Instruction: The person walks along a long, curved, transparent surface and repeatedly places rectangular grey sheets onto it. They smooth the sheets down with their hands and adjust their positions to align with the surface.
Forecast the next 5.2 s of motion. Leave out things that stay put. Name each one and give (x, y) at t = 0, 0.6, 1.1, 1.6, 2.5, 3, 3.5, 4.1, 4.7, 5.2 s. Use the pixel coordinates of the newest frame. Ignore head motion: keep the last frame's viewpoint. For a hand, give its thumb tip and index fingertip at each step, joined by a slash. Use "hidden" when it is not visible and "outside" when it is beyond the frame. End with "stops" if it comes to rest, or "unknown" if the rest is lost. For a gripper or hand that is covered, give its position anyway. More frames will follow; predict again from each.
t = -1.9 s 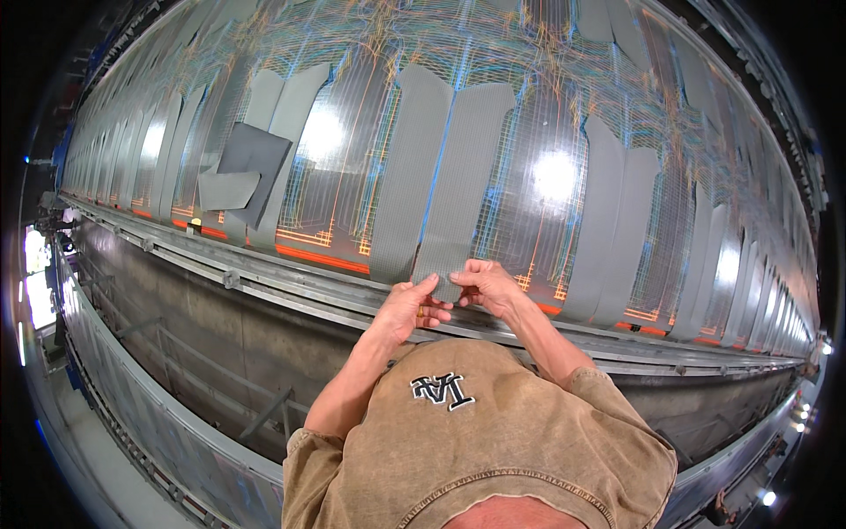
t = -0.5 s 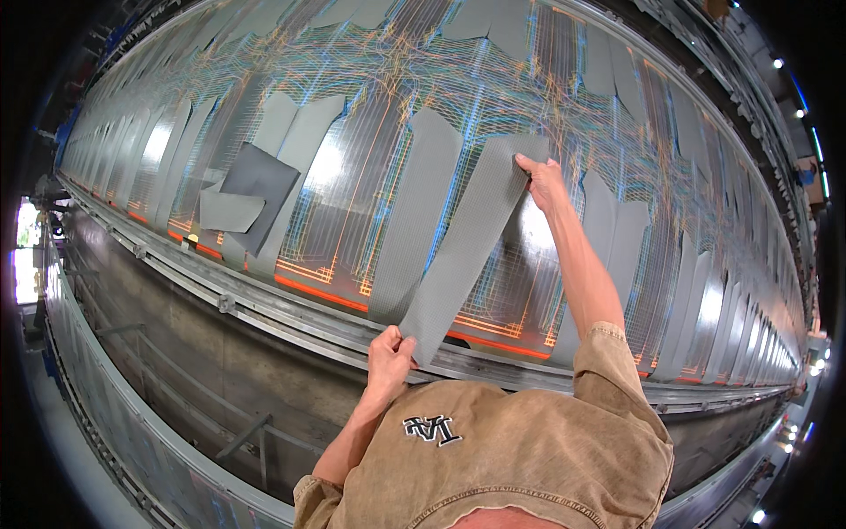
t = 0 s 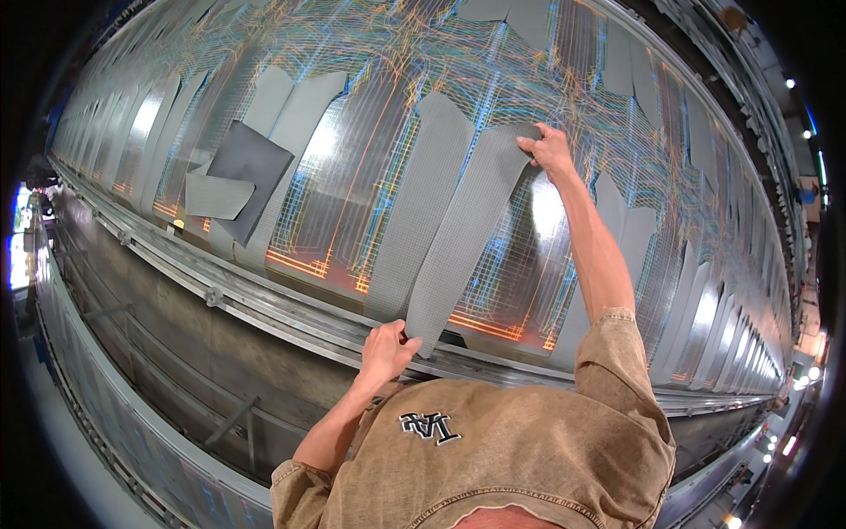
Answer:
right hand: (517, 140)/(522, 132) (521, 135)/(525, 132) (519, 135)/(523, 134) (520, 136)/(524, 134) (521, 134)/(528, 131) (521, 134)/(528, 132) (521, 133)/(524, 133) (523, 133)/(531, 138) (521, 136)/(532, 143) (520, 140)/(537, 149)

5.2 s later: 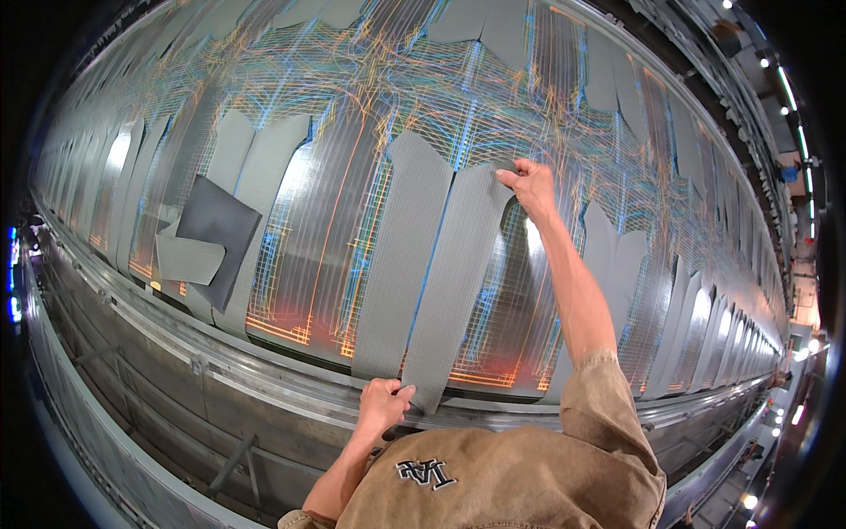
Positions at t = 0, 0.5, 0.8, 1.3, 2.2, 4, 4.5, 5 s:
left hand: (412, 389)/(406, 399) (411, 388)/(407, 398) (412, 385)/(406, 397) (413, 385)/(405, 399) (412, 385)/(405, 399) (386, 384)/(394, 371) (391, 382)/(391, 375) (387, 385)/(386, 378)
right hand: (501, 175)/(520, 183) (500, 174)/(514, 181) (498, 170)/(515, 157) (458, 224)/(466, 181) unknown

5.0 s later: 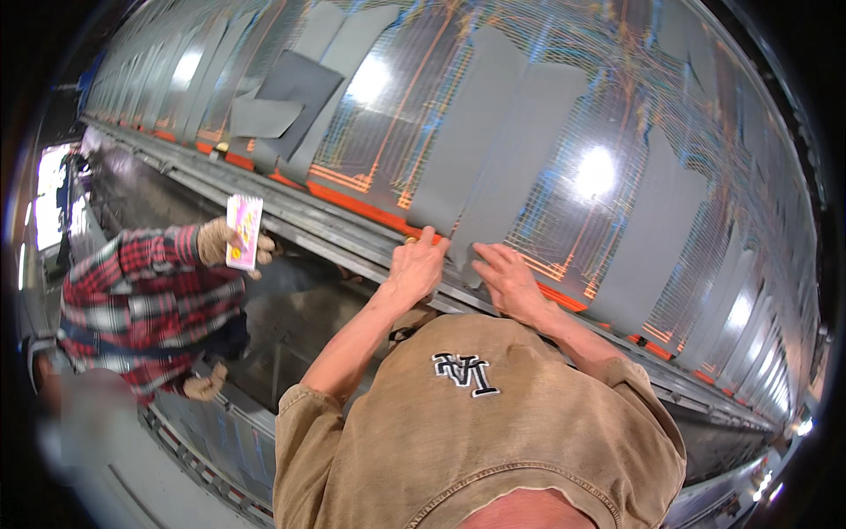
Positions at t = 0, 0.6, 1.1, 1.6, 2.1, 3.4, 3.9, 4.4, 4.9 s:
dark grey square sheet: (297, 102) (297, 102) (297, 102) (297, 102) (309, 85) (151, 199) (141, 106) (175, 109) (165, 108)
small light grey fabric piece: (264, 118) (264, 118) (264, 118) (264, 118) (280, 100) (253, 110) stops
left hand: (437, 255)/(437, 248) (432, 263)/(438, 257) (407, 221)/(406, 207) (278, 134)/(283, 142) (306, 96)/(309, 111) (150, 202)/(154, 198) (120, 123)/(123, 120) (155, 123)/(153, 122) (182, 145)/(189, 145)
right hand: (493, 282)/(479, 264) (500, 277)/(490, 269) (500, 260)/(492, 250) (414, 242)/(411, 231) (364, 222)/(365, 212) (261, 133)/(270, 110) (229, 103)/(235, 87) (239, 104)/(248, 93) (245, 68)/(254, 58)

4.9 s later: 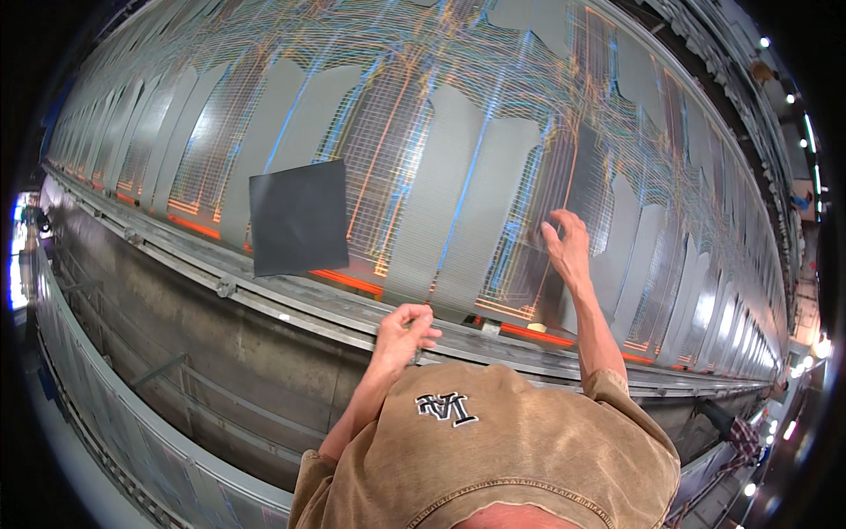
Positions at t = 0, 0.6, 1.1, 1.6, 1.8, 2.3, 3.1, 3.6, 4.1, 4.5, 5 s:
long grey fabric strip: (434, 192) (434, 192) (434, 192) (434, 192) (434, 192) (434, 192) (435, 194) (429, 201) (432, 202) (410, 161) (438, 177)
left hand: (428, 315)/(430, 312) (434, 312)/(426, 301) (416, 302)/(407, 293) (416, 297)/(413, 292) (426, 302)/(420, 296) (393, 298)/(386, 291) (397, 288)/(388, 290) (389, 297)/(380, 297) (390, 288)/(384, 293) (378, 281)/(375, 279) (372, 288)/(371, 269)
right hand: (547, 228)/(554, 215) (551, 232)/(558, 220) (523, 266)/(532, 253) (490, 304)/(492, 292) (480, 315)/(479, 304) (519, 207)/(516, 204) (474, 115)/(486, 118) (464, 120)/(480, 122) (453, 165)/(472, 162) (493, 130)/(531, 124) (490, 78)/(495, 83)

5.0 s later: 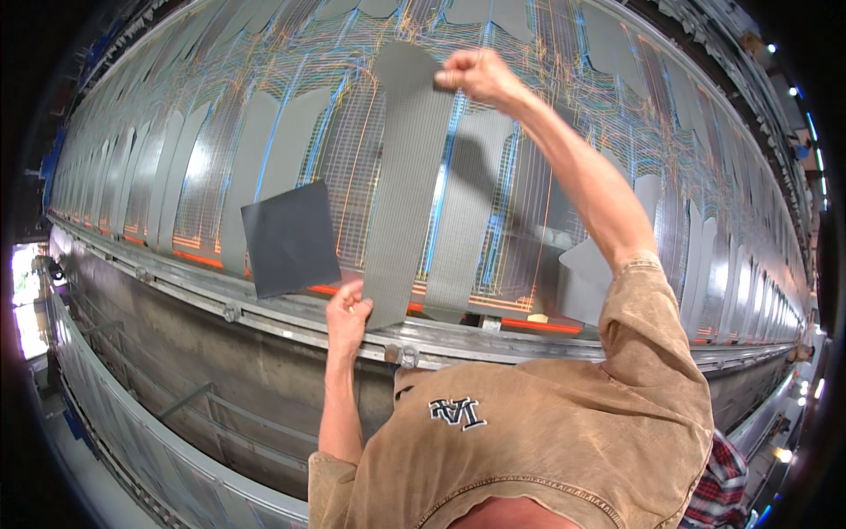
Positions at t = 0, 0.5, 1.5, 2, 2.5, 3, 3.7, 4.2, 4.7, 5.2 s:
long grey fabric strip: (406, 185) (409, 203) (409, 204) (410, 204) (414, 204) (413, 203) (406, 206) (399, 210) (408, 211) (413, 217)
left hand: (368, 300)/(365, 283) (376, 311)/(378, 306) (380, 308)/(379, 308) (381, 308)/(380, 308) (382, 308)/(380, 310) (384, 308)/(382, 310) (378, 310)/(376, 313) (376, 312)/(373, 314) (380, 311)/(377, 315) (385, 306)/(385, 307)
right hand: (440, 81)/(445, 84) (444, 123)/(447, 120) (443, 121)/(445, 118) (445, 119)/(447, 117) (446, 123)/(449, 119) (447, 118)/(448, 116) (419, 210)/(427, 171) (409, 187)/(418, 148) (397, 206)/(402, 159) (394, 137)/(403, 100)

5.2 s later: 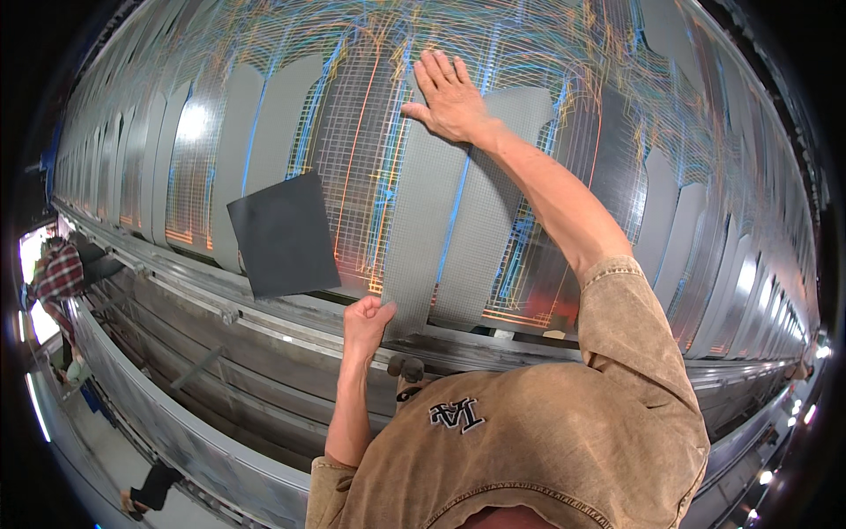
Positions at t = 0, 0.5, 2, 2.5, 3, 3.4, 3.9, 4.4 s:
long grey fabric strip: (484, 222) (484, 222) (496, 207) (486, 263) (604, 363) (674, 341) (496, 224) (491, 215)
left hand: (392, 303)/(391, 305) (395, 302)/(395, 306) (449, 317)/(435, 304) (473, 285)/(443, 246) (509, 325)/(519, 324) (526, 353)/(533, 338) (444, 324)/(439, 321) (444, 315)/(432, 329)
right hand: (405, 108)/(417, 63) (395, 160)/(400, 107) (540, 97)/(549, 94) (589, 301)/(590, 311) (698, 445)/(698, 431) unknown

